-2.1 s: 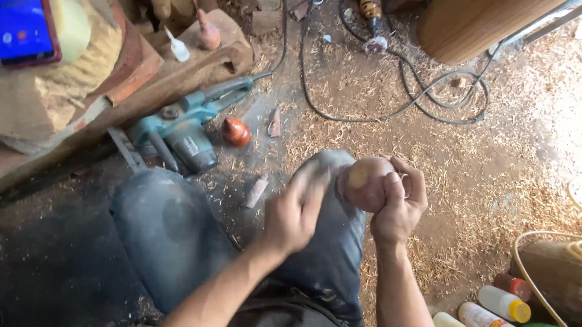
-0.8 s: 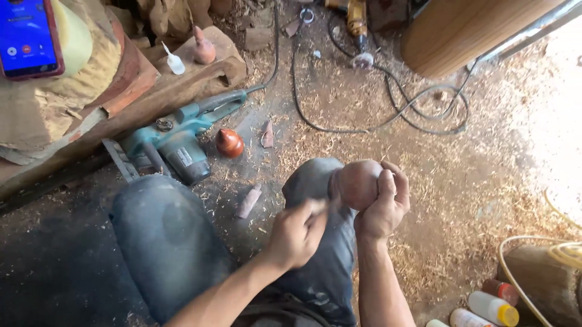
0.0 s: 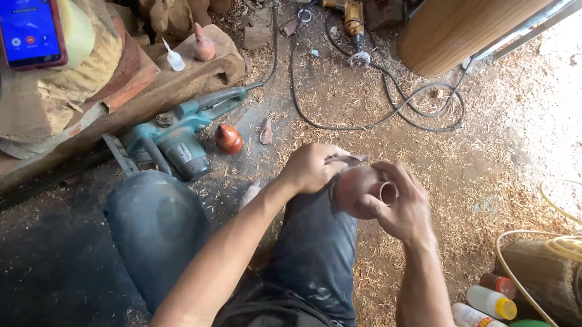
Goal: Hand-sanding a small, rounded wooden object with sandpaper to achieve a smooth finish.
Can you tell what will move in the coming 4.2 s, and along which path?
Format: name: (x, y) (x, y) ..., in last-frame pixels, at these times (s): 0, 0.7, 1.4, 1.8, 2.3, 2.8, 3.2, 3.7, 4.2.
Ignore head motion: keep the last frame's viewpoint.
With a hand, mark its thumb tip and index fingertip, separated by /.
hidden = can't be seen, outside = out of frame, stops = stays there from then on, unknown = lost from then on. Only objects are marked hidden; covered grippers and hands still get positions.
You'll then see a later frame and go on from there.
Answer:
small round wooden vase: (360, 192) (362, 182) (359, 184) (367, 176) (343, 183) (349, 174) (352, 177) (352, 176) (360, 175)
folded piece of sandpaper: (344, 160) (331, 217) (338, 161) (308, 194) (301, 177) (318, 144) (333, 160) (339, 157) (351, 153)
left hand: (346, 166)/(347, 161) (322, 221)/(323, 210) (331, 173)/(335, 160) (305, 205)/(299, 183) (302, 170)/(306, 186) (323, 143)/(327, 145) (340, 156)/(335, 163) (345, 154)/(343, 155) (359, 154)/(352, 148)
right hand: (358, 198)/(373, 165) (393, 170)/(384, 161) (396, 168)/(379, 163) (403, 162)/(382, 154) (362, 185)/(359, 150) (346, 193)/(370, 145) (369, 170)/(373, 152) (361, 166)/(371, 157) (387, 167)/(375, 160)

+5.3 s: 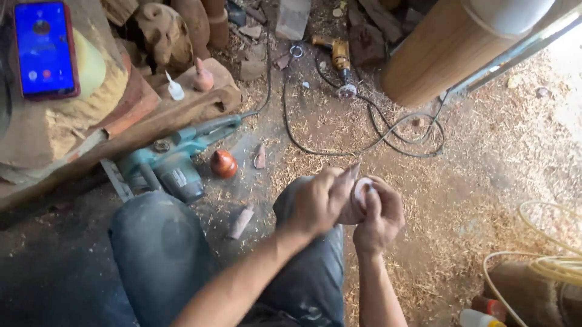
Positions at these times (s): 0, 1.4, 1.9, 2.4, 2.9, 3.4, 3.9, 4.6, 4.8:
small round wooden vase: (353, 201) (356, 200) (346, 198) (339, 194) (339, 202) (340, 198) (348, 199) (348, 199) (351, 189)
folded piece of sandpaper: (347, 183) (350, 199) (321, 153) (318, 191) (320, 182) (315, 165) (328, 208) (318, 145) (317, 181)
left hand: (354, 179)/(347, 185) (354, 194)/(346, 200) (334, 144)/(330, 154) (321, 199)/(319, 197) (320, 174)/(320, 179) (321, 160)/(311, 173) (340, 208)/(322, 210) (326, 152)/(318, 169) (321, 162)/(322, 169)
right hand: (373, 191)/(374, 186) (365, 197)/(373, 190) (350, 178)/(353, 163) (320, 227)/(340, 168) (338, 228)/(333, 180) (335, 218)/(334, 186) (332, 236)/(346, 171) (337, 226)/(345, 177) (339, 224)/(355, 166)

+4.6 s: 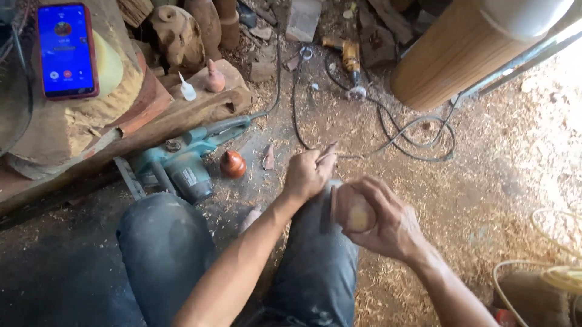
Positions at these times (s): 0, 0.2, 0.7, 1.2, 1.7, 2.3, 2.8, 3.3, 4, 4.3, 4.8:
small round wooden vase: (356, 208) (360, 198) (354, 190) (349, 198) (360, 198) (355, 206) (361, 212) (358, 199) (344, 208) stops
folded piece of sandpaper: (326, 154) (326, 190) (367, 202) (350, 166) (334, 188) (322, 166) (337, 205) (375, 207) (344, 184) (345, 189) (331, 147)
left hand: (334, 161)/(326, 177) (330, 171)/(331, 178) (368, 199)/(352, 193) (362, 167)/(340, 179) (348, 175)/(334, 197) (333, 164)/(330, 166) (345, 200)/(340, 203) (380, 205)/(356, 204) (360, 185)/(338, 190) (363, 181)/(338, 189) (340, 152)/(333, 151)
right hand: (344, 235)/(354, 187) (346, 233)/(364, 175) (347, 226)/(353, 171) (342, 227)/(356, 175) (349, 232)/(366, 173) (346, 223)/(352, 189) (339, 245)/(368, 178) (343, 241)/(352, 182) (338, 241)/(348, 187) (338, 242)/(349, 189) (343, 242)/(349, 185)

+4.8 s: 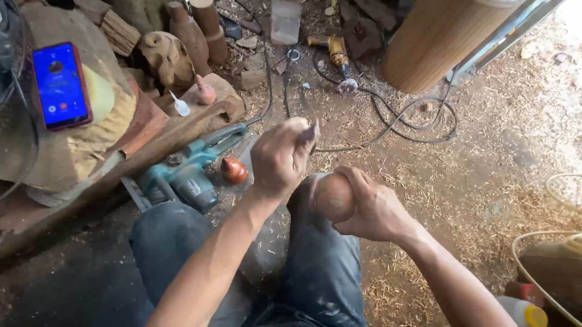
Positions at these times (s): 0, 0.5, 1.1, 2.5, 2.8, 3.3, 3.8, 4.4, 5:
small round wooden vase: (334, 197) (340, 205) (337, 197) (342, 194) (337, 186) (340, 195) (342, 196) (348, 199) (345, 193)
folded piece of sandpaper: (310, 137) (341, 197) (337, 193) (284, 160) (356, 225) (340, 186) (292, 149) (286, 200) (321, 197)
left hand: (319, 141)/(313, 141) (347, 209)/(349, 188) (341, 204)/(345, 184) (289, 159)/(296, 169) (344, 221)/(356, 202) (334, 197)/(346, 184) (298, 153)/(306, 160) (286, 196)/(290, 188) (322, 195)/(326, 188)
right hand: (338, 228)/(337, 173) (336, 216)/(340, 168) (332, 219)/(335, 171) (342, 229)/(343, 169) (334, 205)/(337, 162) (332, 220)/(333, 170) (336, 228)/(343, 170) (336, 229)/(350, 174) (368, 177)/(344, 175)

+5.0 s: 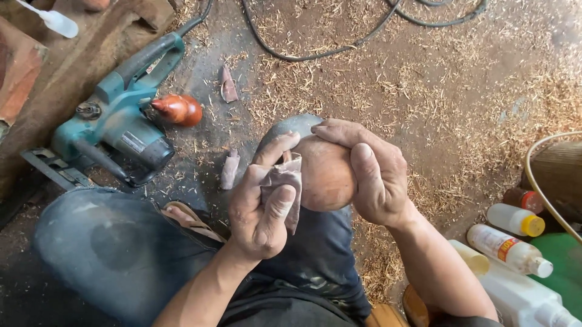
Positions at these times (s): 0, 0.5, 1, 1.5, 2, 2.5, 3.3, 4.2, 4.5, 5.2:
small round wooden vase: (325, 173) (315, 162) (301, 159) (303, 160) (330, 162) (321, 162) (333, 168) (327, 161) (320, 167) (330, 186)
folded piece of sandpaper: (284, 188) (288, 172) (274, 149) (284, 159) (279, 184) (280, 106) (301, 192) (295, 156) (270, 131) (287, 238)
left hand: (284, 190)/(293, 166) (292, 182)/(281, 166) (285, 128)/(274, 133) (285, 135)/(271, 143) (281, 174)/(285, 170) (282, 98)/(281, 111) (318, 198)/(296, 194) (291, 133)/(296, 123) (266, 109)/(268, 145) (292, 251)/(292, 229)
right hand: (362, 147)/(322, 134) (353, 125)/(322, 119) (342, 129)/(322, 132) (336, 137)/(310, 129) (368, 143)/(340, 122) (313, 170)/(336, 116) (320, 223)/(317, 133) (326, 194)/(310, 132) (320, 190)/(308, 148) (318, 237)/(326, 136)

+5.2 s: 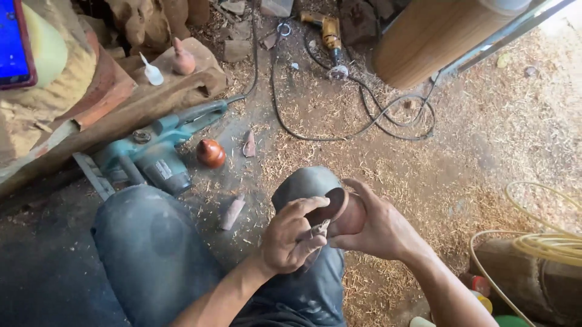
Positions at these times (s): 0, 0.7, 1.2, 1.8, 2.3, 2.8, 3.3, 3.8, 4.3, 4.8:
small round wooden vase: (342, 213) (332, 192) (330, 202) (335, 217) (337, 211) (337, 201) (332, 200) (339, 198) (344, 196) (338, 200)
folded piece of sandpaper: (316, 236) (318, 174) (298, 151) (301, 161) (309, 170) (316, 168) (323, 174) (300, 221) (334, 176) (323, 190)
left hand: (324, 239)/(316, 235) (329, 163)/(324, 174) (308, 144)/(300, 168) (310, 165)/(307, 173) (316, 163)/(314, 185) (318, 177)/(311, 174) (320, 177)/(315, 175) (294, 224)/(294, 215) (329, 182)/(331, 169) (317, 193)/(320, 183)
right hand: (331, 248)/(341, 180) (331, 212)/(333, 165) (317, 210)/(324, 182) (328, 239)/(346, 194) (335, 227)/(344, 193) (321, 223)/(345, 175) (319, 210)/(333, 177) (341, 197)/(346, 170) (325, 216)/(350, 184) (320, 220)/(347, 176)

